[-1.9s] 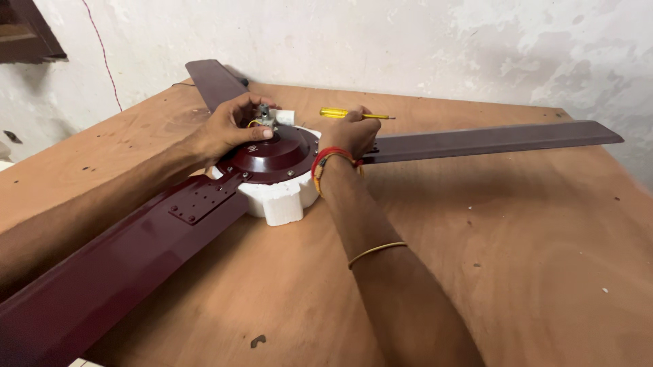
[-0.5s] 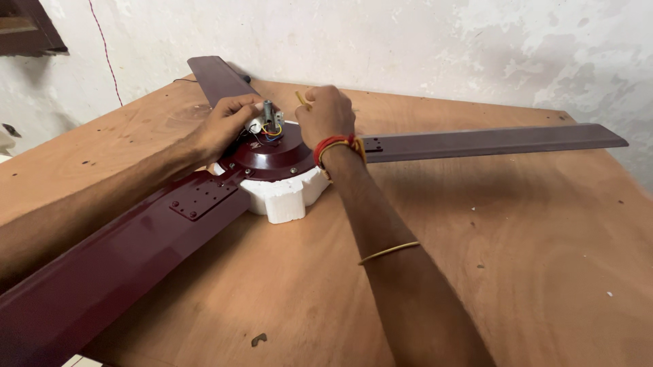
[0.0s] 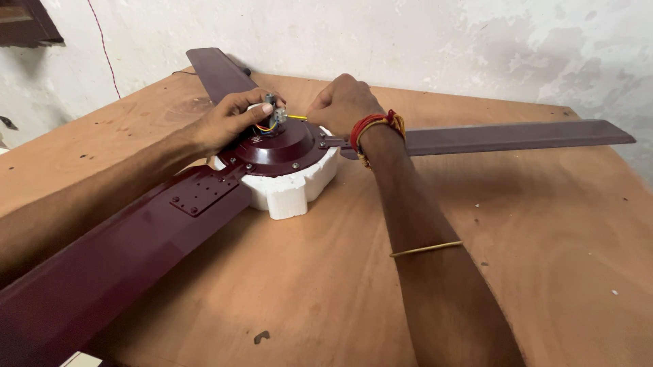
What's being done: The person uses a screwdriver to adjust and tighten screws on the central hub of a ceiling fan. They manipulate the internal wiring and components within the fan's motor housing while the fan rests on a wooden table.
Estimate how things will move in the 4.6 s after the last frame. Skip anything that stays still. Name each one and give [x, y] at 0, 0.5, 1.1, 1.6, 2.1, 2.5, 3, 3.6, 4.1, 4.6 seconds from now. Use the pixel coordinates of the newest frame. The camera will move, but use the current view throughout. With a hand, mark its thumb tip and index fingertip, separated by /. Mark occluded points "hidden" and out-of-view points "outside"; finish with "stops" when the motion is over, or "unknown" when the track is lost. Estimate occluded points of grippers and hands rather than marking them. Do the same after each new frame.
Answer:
yellow screwdriver: [303, 118] [301, 119] [302, 120] [305, 122] [308, 121] [307, 120] [297, 118] [301, 119] [292, 139] [288, 139]
right hand: [316, 119]/[315, 119] [313, 121]/[317, 127] [314, 121]/[316, 127] [315, 124]/[310, 126] [297, 123]/[302, 116] [297, 122]/[307, 125] [304, 117]/[305, 136] [305, 117]/[310, 128] [293, 144]/[290, 131] [289, 146]/[285, 131]

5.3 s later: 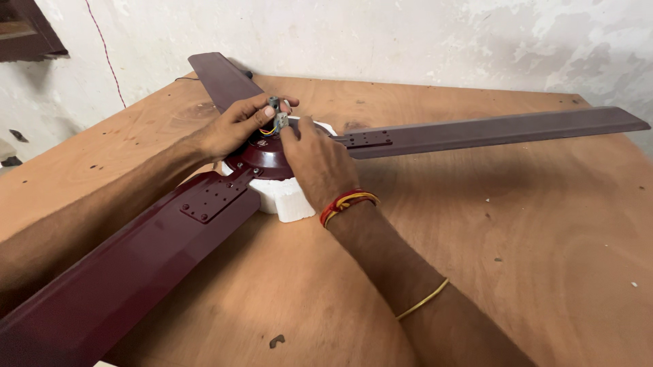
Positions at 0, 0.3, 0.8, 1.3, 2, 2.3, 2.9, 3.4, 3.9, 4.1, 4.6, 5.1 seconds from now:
yellow screwdriver: [294, 138] [293, 136] [292, 134] [293, 133] hidden hidden [293, 130] [305, 132] [306, 125] [305, 127] [303, 131] [298, 132]
right hand: [297, 147]/[296, 138] [290, 139]/[292, 130] [289, 135]/[294, 131] [296, 136]/[294, 141] [293, 137]/[294, 134] [286, 134]/[291, 129] [295, 138]/[301, 141] [312, 135]/[299, 129] [305, 132]/[297, 119] [305, 137]/[297, 123] [304, 129]/[296, 120] [294, 138]/[294, 119]

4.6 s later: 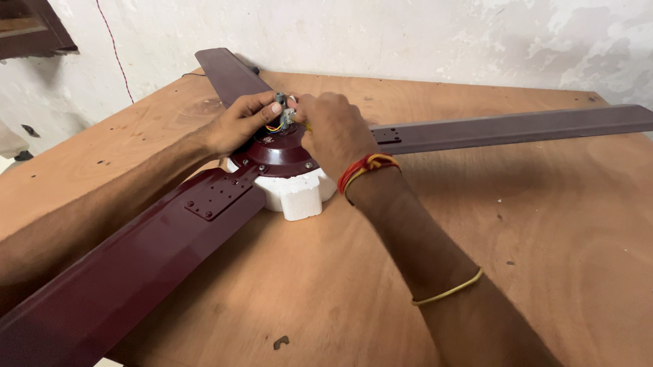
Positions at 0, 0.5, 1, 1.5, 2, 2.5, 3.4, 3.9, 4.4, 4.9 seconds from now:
yellow screwdriver: [308, 127] [303, 128] [298, 128] [293, 129] [299, 129] hidden hidden [301, 142] [314, 138] [303, 140]
right hand: [309, 125]/[301, 116] [299, 135]/[299, 115] [292, 143]/[301, 119] [294, 129]/[300, 128] [293, 131]/[304, 123] [303, 135]/[307, 122] [297, 142]/[297, 131] [288, 145]/[301, 127] [311, 139]/[315, 124] [299, 152]/[312, 136]

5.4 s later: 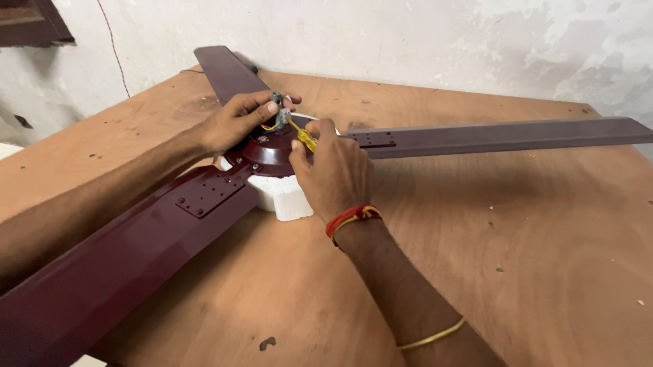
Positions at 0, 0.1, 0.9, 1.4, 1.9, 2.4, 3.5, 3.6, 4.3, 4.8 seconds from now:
yellow screwdriver: [306, 139] [306, 136] [304, 136] [303, 137] [300, 133] [303, 148] [300, 143] [301, 144] [300, 149] [301, 152]
right hand: [302, 141]/[314, 135] [299, 141]/[314, 128] [297, 144]/[318, 142] [295, 144]/[317, 143] [305, 136]/[322, 158] [297, 154]/[305, 137] [289, 149]/[294, 124] [292, 150]/[296, 125] [289, 155]/[293, 128] [289, 156]/[293, 129]

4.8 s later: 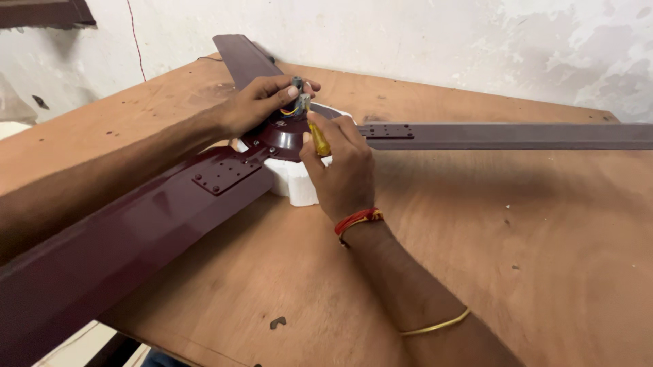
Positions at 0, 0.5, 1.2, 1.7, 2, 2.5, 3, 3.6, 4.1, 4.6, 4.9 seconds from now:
yellow screwdriver: [317, 136] [325, 124] [322, 124] [323, 126] [320, 128] [325, 125] [324, 121] [316, 106] [334, 111] [339, 124] [339, 125]
left hand: [296, 90]/[314, 90] [293, 90]/[313, 89] [291, 90]/[309, 92] [292, 91]/[310, 90] [292, 90]/[311, 89] [294, 91]/[311, 89] [293, 88]/[312, 87] [295, 89]/[312, 84] [291, 92]/[311, 85] [292, 107]/[275, 75] [291, 105]/[283, 102]
right hand: [305, 139]/[311, 111] [319, 128]/[327, 114] [317, 131]/[329, 119] [315, 129]/[329, 127] [312, 134]/[327, 131] [318, 129]/[329, 124] [315, 118]/[326, 130] [327, 105]/[325, 117] [341, 110]/[336, 121] [343, 123]/[336, 136] [342, 123]/[333, 139]

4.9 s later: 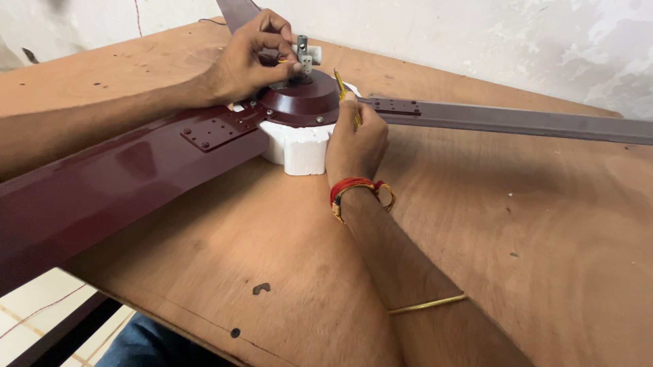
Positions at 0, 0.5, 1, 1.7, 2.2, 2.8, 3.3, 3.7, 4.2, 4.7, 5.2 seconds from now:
yellow screwdriver: [346, 96] [343, 96] [368, 80] [358, 80] [344, 70] [332, 69] [330, 67] [329, 70] [330, 73] [333, 65] [329, 66]
left hand: [298, 70]/[290, 67] [287, 67]/[284, 86] [273, 33]/[282, 48] [279, 42]/[284, 56] [278, 41]/[283, 54] [300, 27]/[313, 22] [334, 35]/[354, 13] [336, 36]/[342, 27] [337, 41]/[342, 31] [337, 28]/[353, 14] [330, 23]/[347, 12]
right hand: [350, 94]/[338, 112] [347, 96]/[340, 115] [376, 67]/[378, 78] [359, 63]/[356, 80] [325, 88]/[335, 79] [317, 95]/[322, 94] [317, 96]/[320, 93] [318, 98]/[321, 95] [320, 97]/[322, 91] [324, 92]/[326, 85] [318, 95]/[322, 87]

